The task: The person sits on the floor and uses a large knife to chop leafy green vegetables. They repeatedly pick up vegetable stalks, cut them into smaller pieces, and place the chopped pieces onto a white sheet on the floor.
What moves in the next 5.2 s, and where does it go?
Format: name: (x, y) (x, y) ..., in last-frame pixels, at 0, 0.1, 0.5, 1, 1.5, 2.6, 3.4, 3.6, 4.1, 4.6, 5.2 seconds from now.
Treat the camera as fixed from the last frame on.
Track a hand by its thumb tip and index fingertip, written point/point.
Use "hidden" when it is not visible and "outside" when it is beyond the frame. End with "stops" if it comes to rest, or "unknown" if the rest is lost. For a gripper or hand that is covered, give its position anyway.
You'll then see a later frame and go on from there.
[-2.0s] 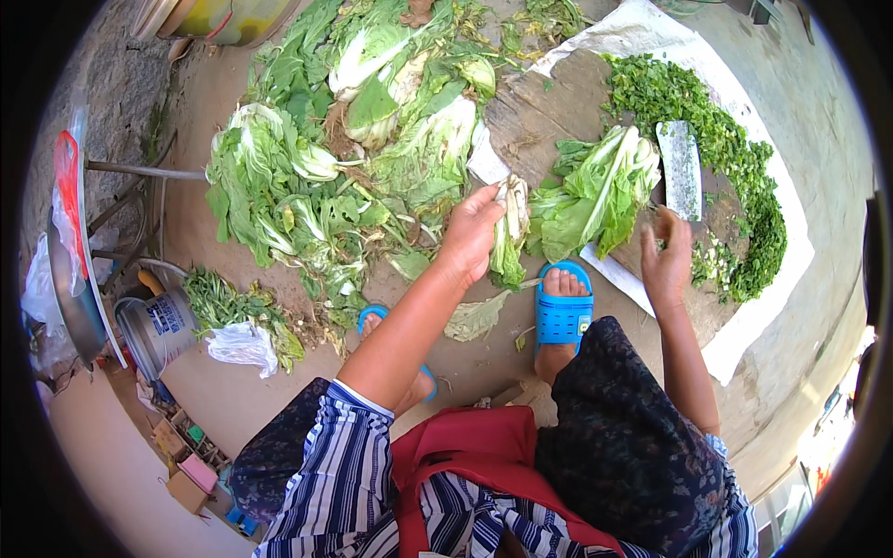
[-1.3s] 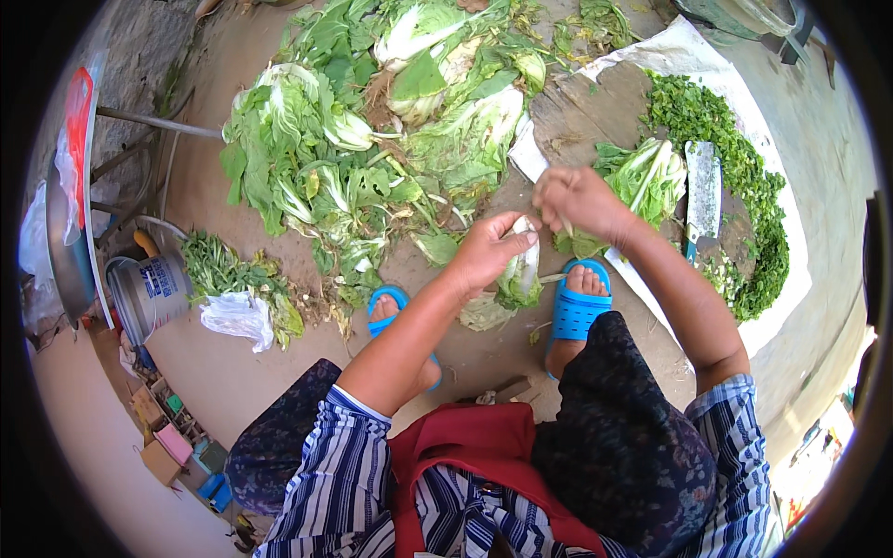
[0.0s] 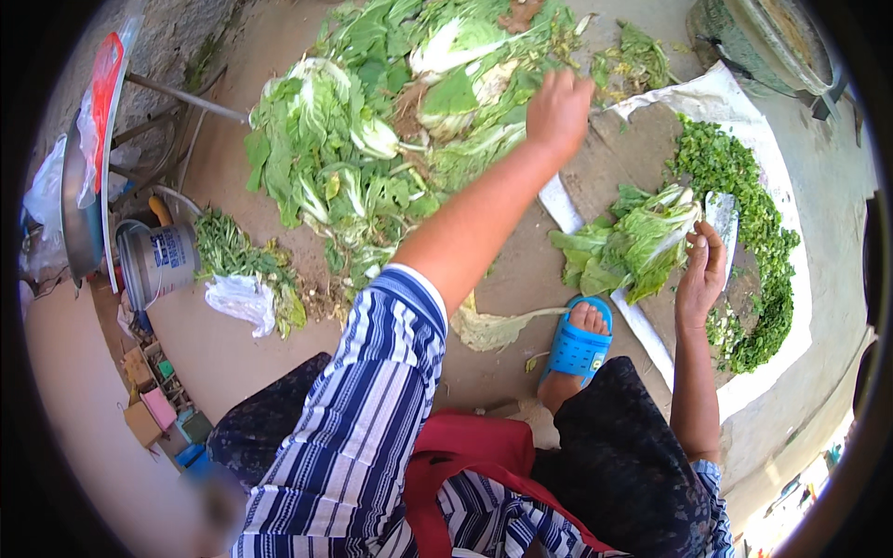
wilted yellow-green leaf: (481, 248) (481, 248) (481, 248) (475, 265) (501, 265) (488, 267) (475, 258) (445, 249) (267, 255) (276, 252) (276, 252)
left hand: (584, 104)/(585, 92) (559, 46)/(548, 24) (449, 254)/(429, 235) (454, 275)/(460, 267) (470, 303)/(461, 292) (472, 248)/(465, 253) (431, 247)/(444, 249) (402, 221)/(406, 219) (251, 271)/(253, 264) (330, 243)/(311, 229) (334, 221)/(336, 220)
right hand: (701, 240)/(701, 227) (694, 239)/(694, 225) (572, 266)/(569, 255) (484, 296)/(488, 265) (517, 248)/(508, 253) (502, 273)/(503, 260) (494, 285)/(490, 270) (478, 305)/(471, 284) (473, 291)/(469, 270) (450, 276)/(445, 255) (434, 288)/(428, 270)

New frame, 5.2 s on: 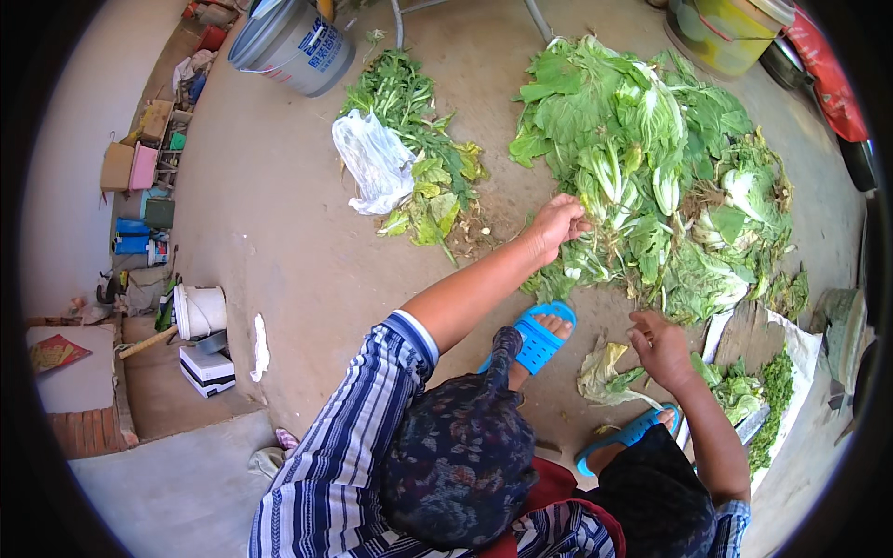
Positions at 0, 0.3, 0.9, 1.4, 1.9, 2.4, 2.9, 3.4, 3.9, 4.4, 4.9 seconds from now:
small bok choy with root: (597, 237) (601, 237) (648, 280) (636, 306) (626, 334) (654, 313) (652, 318) (652, 318) (634, 301) (609, 344) (651, 375)
left hand: (582, 207)/(582, 206) (617, 238)/(619, 235) (622, 309)/(635, 285) (642, 329)/(645, 296) (647, 315)/(648, 299) (642, 330)/(636, 333) (627, 362)/(622, 356) (622, 326)/(622, 321) (647, 349)/(668, 316) (628, 341)/(628, 340) (671, 373)/(672, 367)
right hand: (633, 335)/(636, 318) (641, 322)/(643, 314) (677, 291)/(662, 292) (657, 315)/(654, 303) (661, 318)/(657, 318) (659, 343)/(660, 331) (630, 356)/(629, 363) (682, 312)/(677, 298) (670, 350)/(675, 340) (656, 386)/(657, 375) (650, 386)/(656, 379)

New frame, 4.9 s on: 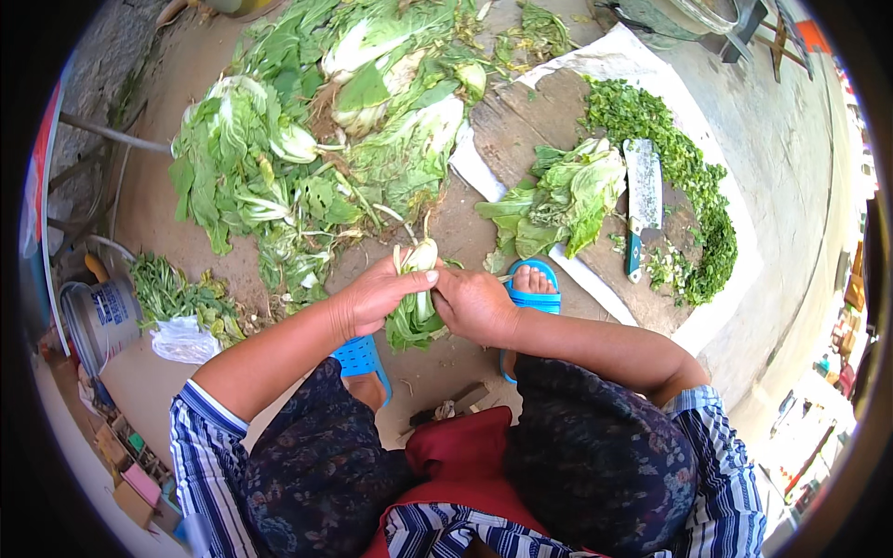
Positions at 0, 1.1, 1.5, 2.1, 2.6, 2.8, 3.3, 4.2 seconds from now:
cleaver with teal handle: (643, 191) (577, 134) (501, 133) (486, 125) (565, 116) (633, 139) (657, 221) (654, 206)
small bok choy with root: (416, 293) (470, 147) (473, 148) (482, 168) (480, 134) (473, 120) (588, 179) (602, 204)
left hand: (431, 271)/(439, 258) (465, 162)/(455, 153) (472, 165)/(461, 154) (472, 182)/(461, 167) (488, 147)/(470, 134) (485, 109)/(469, 103) (604, 161)/(568, 133) (624, 194)/(605, 165)
right hand: (436, 296)/(437, 283) (591, 207)/(590, 215) (515, 188)/(527, 195) (499, 179)/(515, 184) (564, 181)/(561, 195) (618, 197)/(609, 208) (639, 266)/(649, 268) (630, 243)/(644, 232)

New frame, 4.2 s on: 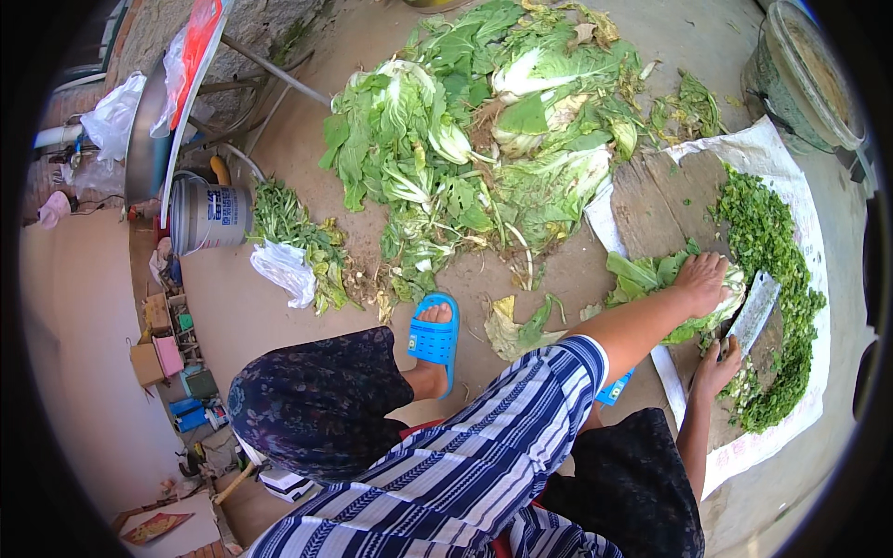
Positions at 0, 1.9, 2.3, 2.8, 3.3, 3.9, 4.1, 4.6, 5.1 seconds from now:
cleaver with teal handle: (751, 315) (575, 365) stops
thin leafy sprig: hidden (403, 242) (417, 243) (421, 250) (437, 259) (434, 257) (439, 262) (440, 269) (444, 272)
left hand: (727, 293)/(721, 258) (406, 248)/(398, 227) (424, 255)/(420, 243) (431, 259)/(430, 239) (430, 258)/(435, 237) (426, 256)/(423, 251) (428, 256)/(425, 254) (434, 264)/(433, 263) (436, 271)/(433, 265)
right hand: (717, 344)/(733, 338) (407, 232)/(418, 242) (416, 233)/(427, 232) (424, 237)/(427, 237) (442, 247)/(446, 246) (438, 243)/(443, 242) (442, 244)/(446, 243) (440, 260)/(440, 249) (452, 268)/(449, 252)

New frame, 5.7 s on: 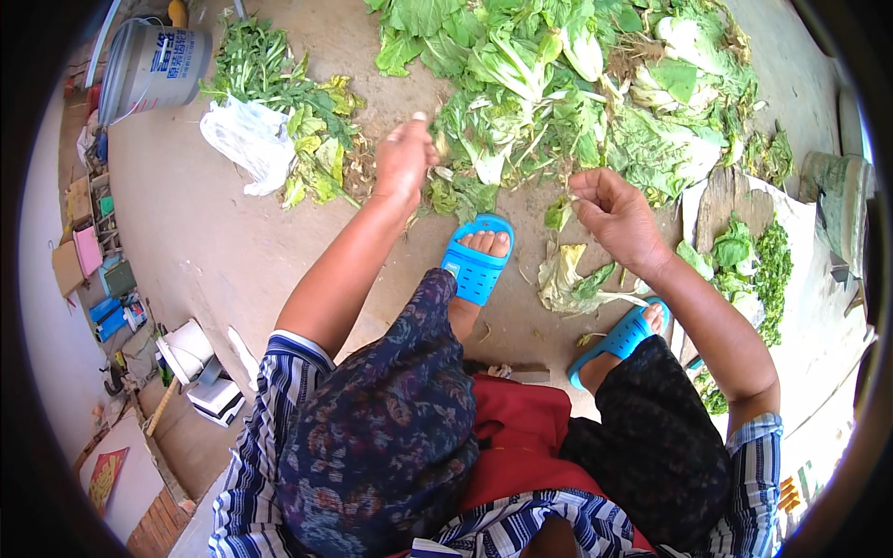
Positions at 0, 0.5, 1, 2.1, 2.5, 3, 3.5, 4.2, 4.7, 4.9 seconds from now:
cleaver with teal handle: (692, 367) (692, 367) (692, 367) (692, 367) (692, 367) (692, 367) (760, 355) (830, 402) (806, 261) (812, 240)
thin leafy sprig: (561, 209) (547, 200) (550, 221) (554, 245) (557, 222) (519, 199) (524, 210) (522, 195) (599, 182) (677, 203)
left hand: (442, 126)/(440, 137) (560, 214)/(553, 192) (563, 225)/(555, 232) (569, 257)/(555, 253) (562, 222)/(556, 235) (530, 202)/(520, 210) (533, 216)/(523, 218) (531, 203)/(528, 210) (607, 191)/(585, 183) (677, 209)/(662, 199)
right hand: (577, 205)/(572, 188) (563, 198)/(561, 191) (578, 217)/(554, 181) (581, 255)/(582, 246) (661, 270)/(668, 248) (685, 354)/(686, 364) (689, 350)/(699, 353) (725, 350)/(720, 357) (703, 275)/(705, 280) (719, 262)/(717, 268)

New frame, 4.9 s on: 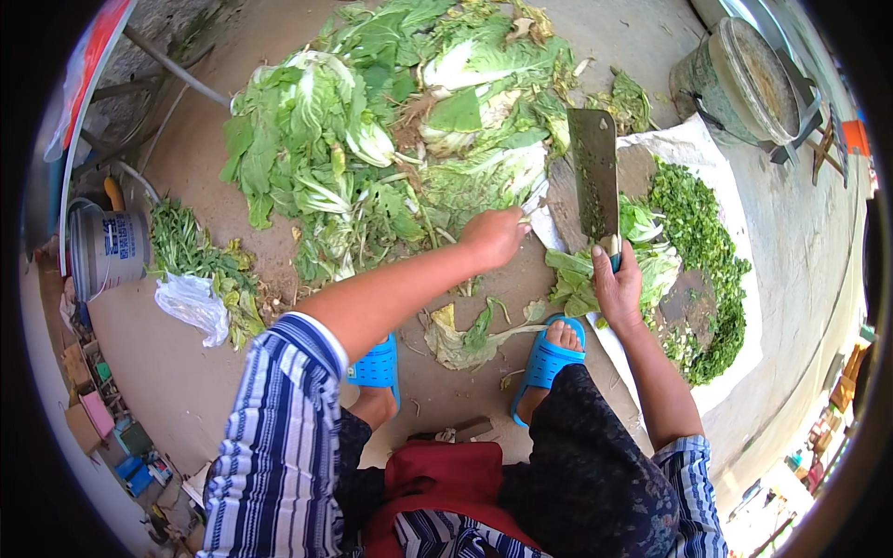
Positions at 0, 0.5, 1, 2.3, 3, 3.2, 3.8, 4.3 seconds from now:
cleaver with teal handle: (594, 179) (592, 170) (578, 171) (747, 201) (634, 197) (588, 213) (555, 218) (562, 219)
thin leafy sprig: (525, 220) (548, 211) hidden hidden hidden hidden hidden hidden
white-stemmed leafy bok choy: (322, 194) (322, 194) (322, 194) (322, 194) (322, 194) (322, 194) (331, 193) (419, 234)
left hand: (525, 227)/(509, 226) (543, 221)/(539, 220) (547, 220)/(538, 219) (565, 191)/(555, 182) (343, 252)/(327, 249) (337, 242)/(328, 247) (335, 209)/(334, 192) (431, 213)/(416, 201)
right hand: (594, 250)/(600, 255) (582, 244)/(596, 246) (569, 243)/(584, 244) (705, 267)/(693, 270) (608, 265)/(603, 271) (571, 275)/(568, 279) (555, 285)/(554, 288) (551, 287)/(552, 290)

